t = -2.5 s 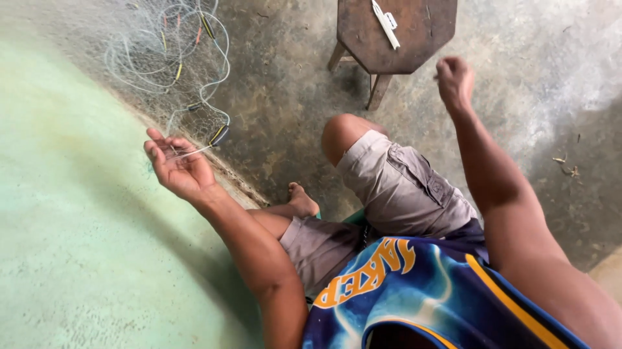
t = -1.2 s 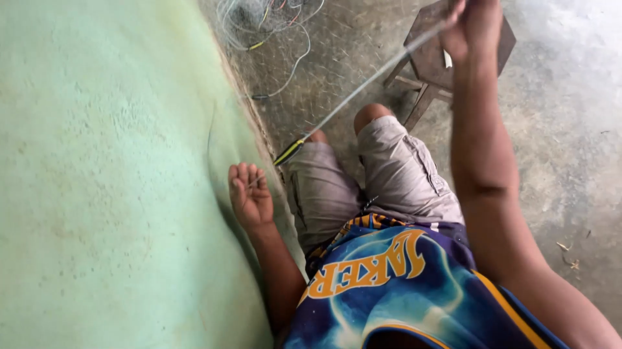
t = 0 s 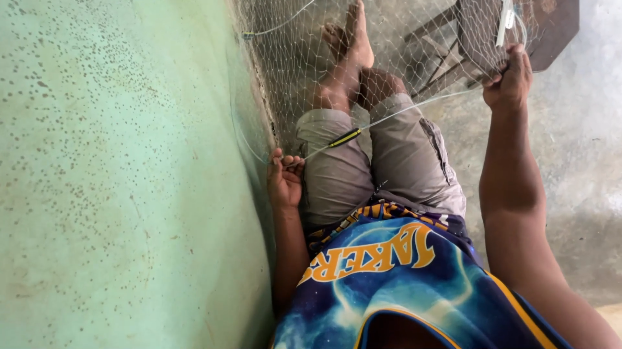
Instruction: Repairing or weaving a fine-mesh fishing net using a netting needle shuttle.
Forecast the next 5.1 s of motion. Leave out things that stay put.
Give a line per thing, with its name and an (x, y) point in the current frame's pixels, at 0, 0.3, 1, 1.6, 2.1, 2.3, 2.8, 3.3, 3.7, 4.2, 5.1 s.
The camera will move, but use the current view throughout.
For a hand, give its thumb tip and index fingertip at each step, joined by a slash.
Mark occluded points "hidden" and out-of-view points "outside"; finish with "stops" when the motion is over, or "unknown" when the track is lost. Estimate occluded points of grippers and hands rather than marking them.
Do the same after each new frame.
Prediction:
fine-mesh fishing net with line and weights: (350, 68) (356, 56) (365, 33) (360, 14) (368, 26) (368, 18) (375, 17) outside (346, 2) (351, 23) (350, 70)
left hand: (276, 160)/(279, 151) (267, 155)/(270, 147) (268, 152)/(268, 146) (266, 149)/(264, 141) (314, 172)/(316, 161) (325, 165)/(327, 156) (326, 152)/(326, 143) (339, 133)/(367, 126) (339, 176)/(351, 149) (263, 164)/(274, 150) (267, 166)/(276, 160)
right hand: (517, 45)/(507, 50) (521, 44)/(506, 49) (567, 51)/(552, 51) (556, 55)/(551, 55) (621, 15)/(613, 10) outside outside (418, 105)/(413, 99) (388, 18)/(378, 6) outside (513, 31)/(507, 33)

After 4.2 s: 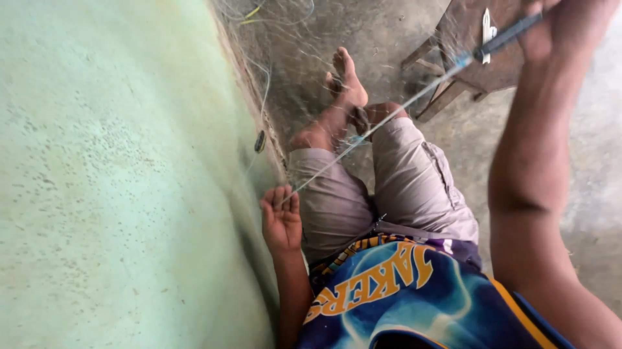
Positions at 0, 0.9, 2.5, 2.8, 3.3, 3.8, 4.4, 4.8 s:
fine-mesh fishing net with line and weights: (321, 73) (335, 109) (328, 122) (315, 112) (308, 123) (301, 119) (342, 129) (342, 146)
left hand: (263, 205)/(272, 191) (269, 205)/(277, 199) (294, 194)/(292, 194) (251, 194)/(256, 193) (306, 184)/(306, 175) (317, 175)/(315, 173) (326, 170)/(322, 164) (321, 188)/(320, 185)
right hand: outside (492, 49)/(485, 53) (459, 85)/(448, 74) (455, 63)/(454, 62) (429, 67)/(404, 84) (345, 113)/(327, 131) (411, 134)/(403, 137) (411, 158)/(404, 159)

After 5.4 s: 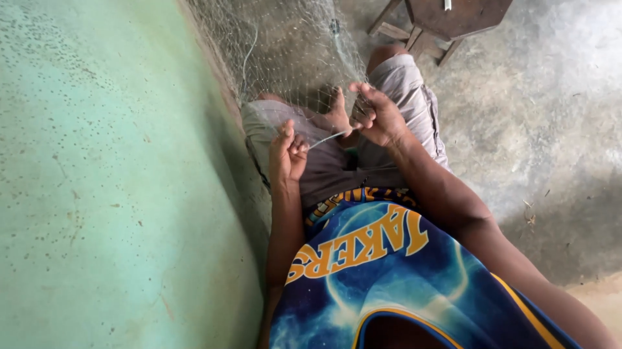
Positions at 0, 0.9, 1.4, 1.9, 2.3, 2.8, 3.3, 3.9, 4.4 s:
fine-mesh fishing net with line and weights: (287, 63) (305, 44) (305, 37) (298, 50) (301, 51) (303, 51) stops
left hand: (292, 131)/(291, 124) (311, 95)/(316, 89) (282, 72)/(285, 72) (269, 72)/(273, 73) (283, 72)/(282, 75) (310, 75)/(312, 74) (302, 68)/(316, 63) (299, 66)/(304, 71) (294, 66)/(297, 66)
right hand: (365, 87)/(353, 86) (364, 64)/(360, 66) (369, 55)/(363, 56) (364, 58)/(358, 58) (365, 58)/(358, 59) (359, 60)/(354, 64) (355, 65)/(351, 69) (358, 64)/(353, 68) (364, 60)/(358, 63)

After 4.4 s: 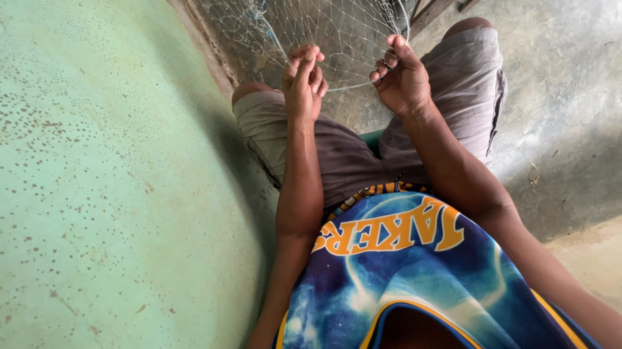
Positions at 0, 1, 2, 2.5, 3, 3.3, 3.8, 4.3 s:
fine-mesh fishing net with line and weights: (326, 34) (314, 20) outside outside outside (268, 20) (266, 33) (283, 29)
small white cutting blade: hidden hidden hidden hidden hidden hidden (346, 60) (388, 40)
left hand: (311, 55)/(314, 52) (301, 58)/(302, 63) (278, 86)/(281, 81) (271, 94)/(273, 87) (274, 91)/(275, 82) (276, 91)/(272, 86) (286, 94)/(286, 86) (263, 69)/(261, 69)
right hand: (398, 40)/(389, 43) (400, 33)/(392, 33) outside unknown

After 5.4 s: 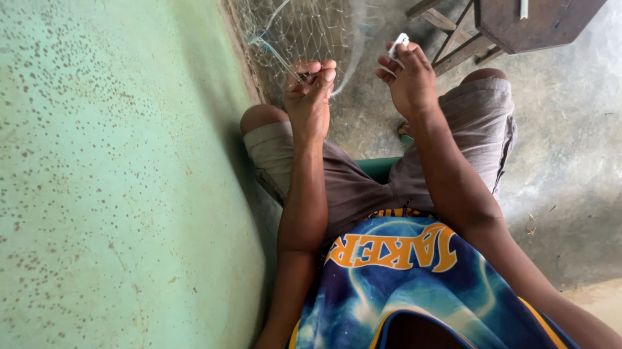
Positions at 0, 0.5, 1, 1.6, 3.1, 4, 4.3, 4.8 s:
fine-mesh fishing net with line and weights: (306, 37) (310, 33) (309, 38) (307, 41) (301, 41) (363, 12) (359, 23) (369, 45)
small white cutting blade: (398, 45) (358, 51) (359, 54) (357, 53) (345, 76) (452, 42) (449, 47) (447, 55)
left hand: (329, 74)/(317, 70) (341, 69)/(329, 63) (344, 69)/(334, 60) (342, 71)/(334, 64) (332, 78)/(323, 72) (312, 48)/(309, 49) (329, 47)/(324, 45) (338, 49)/(337, 53)
right hand: (405, 46)/(403, 48) (361, 63)/(358, 54) (360, 64)/(360, 55) (360, 59)/(360, 57) (349, 80)/(344, 80) (469, 44)/(469, 39) (462, 49)/(461, 46) (461, 57)/(458, 54)

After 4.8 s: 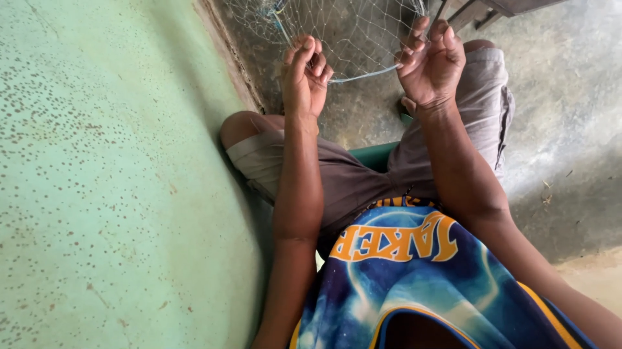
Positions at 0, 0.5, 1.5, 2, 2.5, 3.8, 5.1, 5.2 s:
fine-mesh fishing net with line and weights: (345, 34) (352, 40) (346, 38) (351, 35) (340, 30) (297, 54) (297, 47) (298, 47)
small white cutting blade: (431, 33) (428, 35) (419, 44) (414, 43) (406, 47) (343, 50) stops
left hand: (311, 44)/(311, 48) (331, 44)/(332, 55) (336, 49)/(338, 47) (332, 51)/(336, 47) (322, 51)/(326, 49) (328, 69)/(330, 71) (334, 66)/(338, 65) (334, 66)/(338, 65)
right hand: (447, 34)/(442, 31) (447, 36)/(441, 34) (435, 41)/(432, 43) (426, 43)/(422, 45) (420, 48)/(417, 48) (342, 54)/(342, 56) (347, 49)/(347, 50) (346, 50)/(347, 50)

